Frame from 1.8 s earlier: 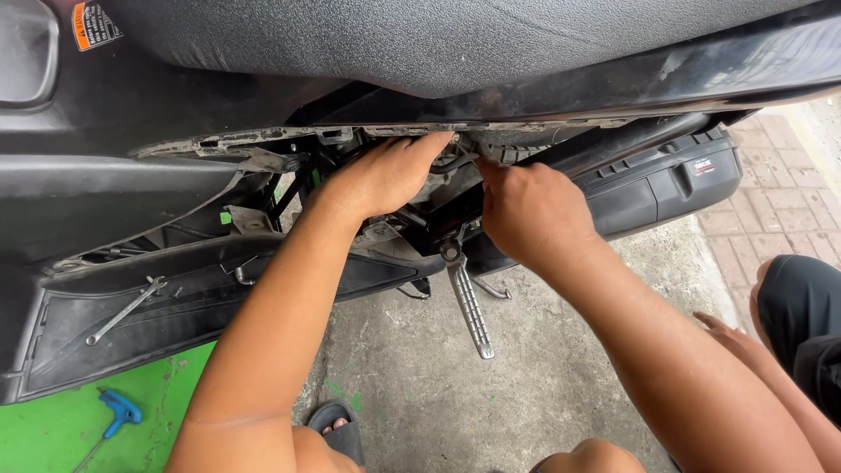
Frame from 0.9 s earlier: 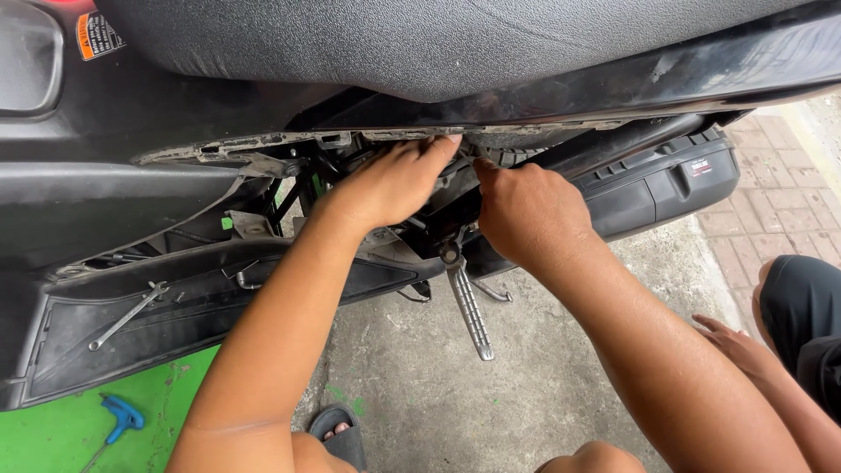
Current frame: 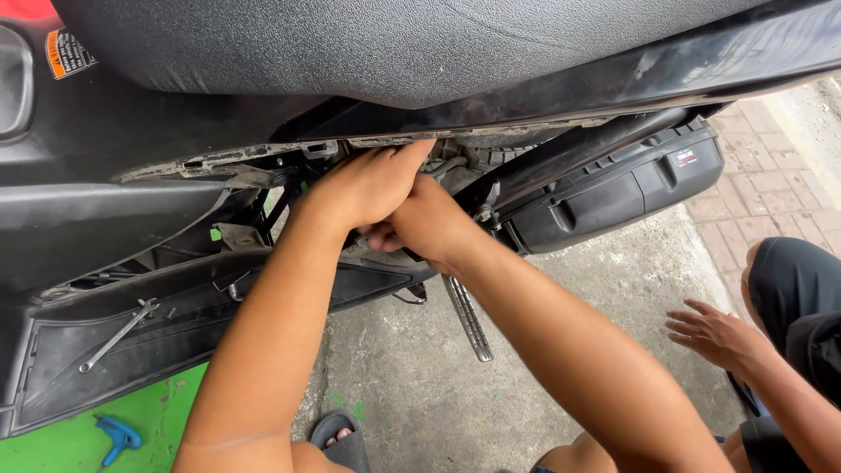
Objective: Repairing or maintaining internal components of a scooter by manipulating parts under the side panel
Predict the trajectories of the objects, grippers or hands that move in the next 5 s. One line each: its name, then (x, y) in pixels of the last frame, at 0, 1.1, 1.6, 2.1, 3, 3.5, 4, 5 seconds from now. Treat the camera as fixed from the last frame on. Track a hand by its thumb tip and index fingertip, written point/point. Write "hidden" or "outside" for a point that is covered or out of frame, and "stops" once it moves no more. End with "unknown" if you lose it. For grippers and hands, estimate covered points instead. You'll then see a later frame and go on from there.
left hand: (447, 128)/(427, 165) (432, 136)/(435, 150) (435, 133)/(433, 153) (444, 136)/(428, 168) (430, 135)/(421, 162) (424, 136)/(426, 152) (428, 133)/(435, 151) (443, 141)/(424, 167)
right hand: (369, 198)/(361, 198) (475, 183)/(478, 184) (479, 178)/(485, 190) (452, 203)/(466, 223) (405, 208)/(395, 207) (466, 173)/(451, 169) (459, 169)/(449, 174) (369, 188)/(358, 192)

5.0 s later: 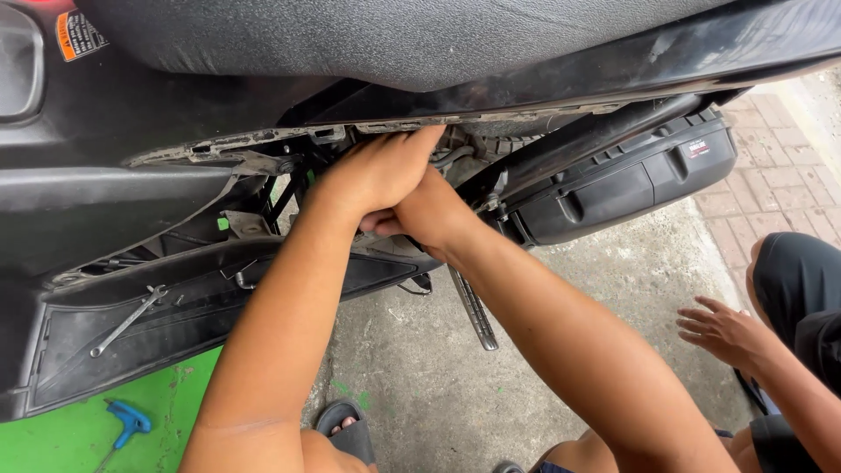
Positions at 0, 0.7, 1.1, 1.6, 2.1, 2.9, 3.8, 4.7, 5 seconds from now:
left hand: (449, 125)/(430, 154) (441, 105)/(452, 100) (446, 120)/(437, 154) (436, 135)/(424, 154) (416, 123)/(404, 129) (425, 133)/(412, 114) (439, 133)/(411, 109) (436, 128)/(418, 126) (436, 128)/(423, 129)
right hand: (375, 175)/(364, 179) (479, 162)/(467, 158) (481, 175)/(470, 168) (379, 201)/(376, 202) (420, 233)/(424, 219) (763, 204)/(719, 174) (768, 201)/(725, 178) (766, 200)/(722, 178) (754, 199)/(715, 177)

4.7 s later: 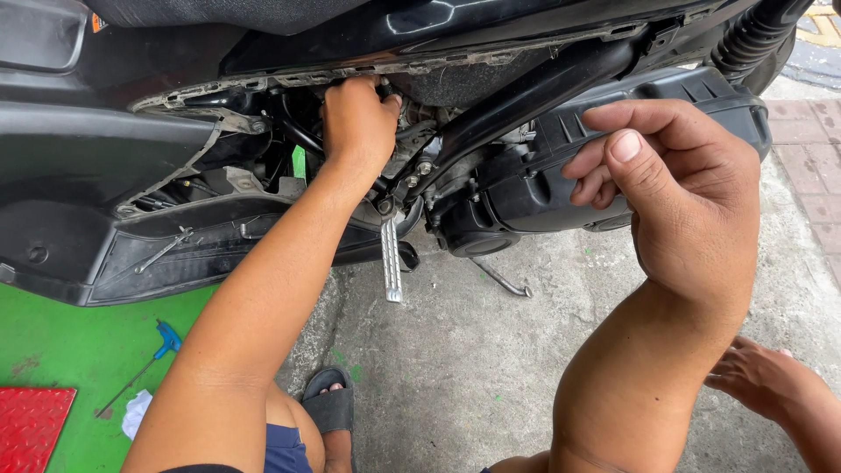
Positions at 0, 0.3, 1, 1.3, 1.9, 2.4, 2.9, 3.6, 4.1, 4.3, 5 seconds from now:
left hand: (397, 100)/(384, 99) (397, 100)/(389, 102) (397, 100)/(389, 110) (402, 99)/(390, 107) (360, 116)/(375, 119) (388, 99)/(374, 89) (398, 99)/(384, 91) (376, 105)/(374, 85) (395, 99)/(373, 85) (395, 98)/(374, 84) (385, 99)/(380, 81)
right hand: (615, 136)/(593, 121) (604, 135)/(585, 120) (595, 134)/(577, 121) (587, 134)/(569, 121) (573, 138)/(554, 120) (573, 134)/(556, 120) (572, 134)/(556, 121) (570, 136)/(552, 124) (565, 136)/(549, 122) (566, 134)/(549, 123) (556, 134)/(538, 126)

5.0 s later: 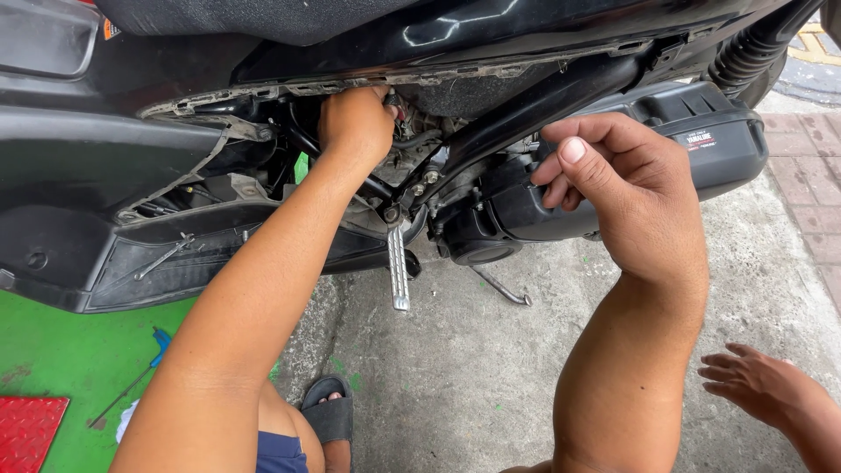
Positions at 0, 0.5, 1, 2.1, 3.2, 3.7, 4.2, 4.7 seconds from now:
left hand: (389, 108)/(385, 90) (393, 111)/(389, 120) (390, 101)/(393, 92) (394, 112)/(385, 89) (395, 98)/(388, 90) (394, 93)/(391, 119) (379, 111)/(385, 100) (384, 102)/(383, 96)
right hand: (566, 144)/(546, 136) (560, 144)/(542, 135) (557, 144)/(539, 135) (538, 141)/(522, 136) (536, 141)/(522, 139) (536, 140)/(522, 140) (526, 139)/(513, 139) (520, 139)/(509, 141)

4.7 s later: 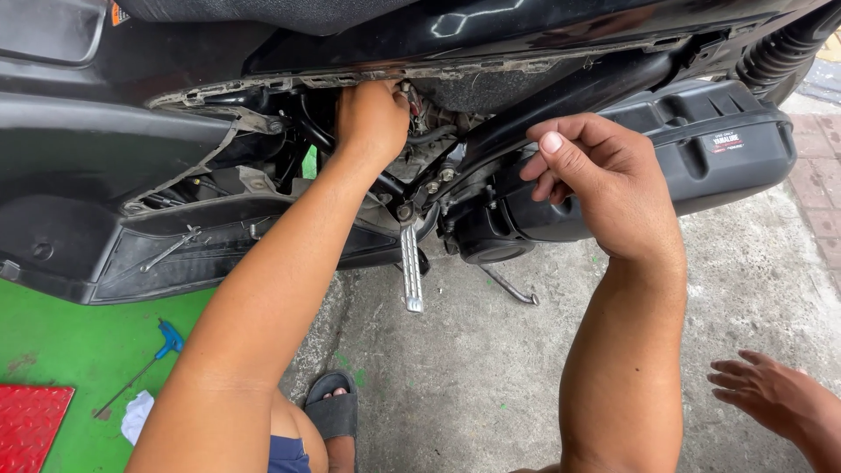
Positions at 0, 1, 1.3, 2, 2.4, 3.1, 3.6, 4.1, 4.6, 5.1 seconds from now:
small silver wrench: hidden (434, 148) (419, 149) (404, 160) (392, 169) (414, 146) (432, 127) (418, 127) stops
left hand: (397, 95)/(396, 88) (406, 90)/(402, 90) (404, 88)/(402, 112) (388, 100)/(402, 79) (399, 90)/(406, 105) (396, 89)/(392, 97) (395, 106)/(406, 91) (401, 104)/(410, 90) (396, 109)/(409, 91) (401, 112)/(417, 91)
right hand: (544, 138)/(531, 139) (544, 137)/(533, 140) (548, 136)/(537, 142) (556, 136)/(551, 145) (529, 145)/(525, 150) (425, 173)/(431, 146) (450, 149)/(451, 141) (433, 149)/(432, 140) (428, 159)/(430, 141) (429, 157)/(430, 138)

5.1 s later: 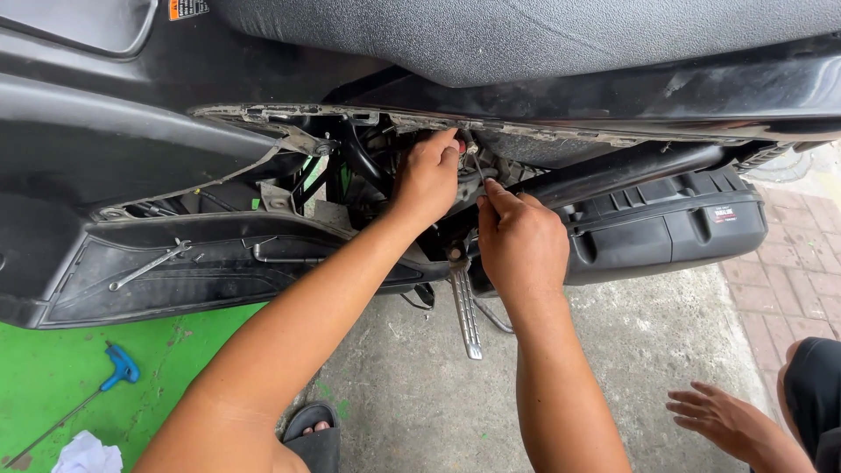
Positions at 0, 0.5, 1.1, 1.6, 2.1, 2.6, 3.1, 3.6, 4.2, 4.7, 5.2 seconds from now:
left hand: (449, 149)/(463, 130) (453, 149)/(464, 129) (478, 139)/(472, 159) (460, 129)/(460, 149) (481, 128)/(484, 140) (481, 113)/(493, 132) (483, 123)/(474, 146) (465, 132)/(478, 150) (470, 119)/(483, 140) (477, 114)/(474, 138) (470, 117)/(479, 136)
right hand: (489, 201)/(489, 182) (494, 203)/(492, 185) (476, 207)/(479, 188) (419, 195)/(428, 180) (504, 196)/(497, 180) (505, 196)/(496, 181) (432, 213)/(418, 223) (492, 188)/(484, 173) (508, 193)/(497, 179) (412, 201)/(400, 213) (493, 200)/(483, 179)

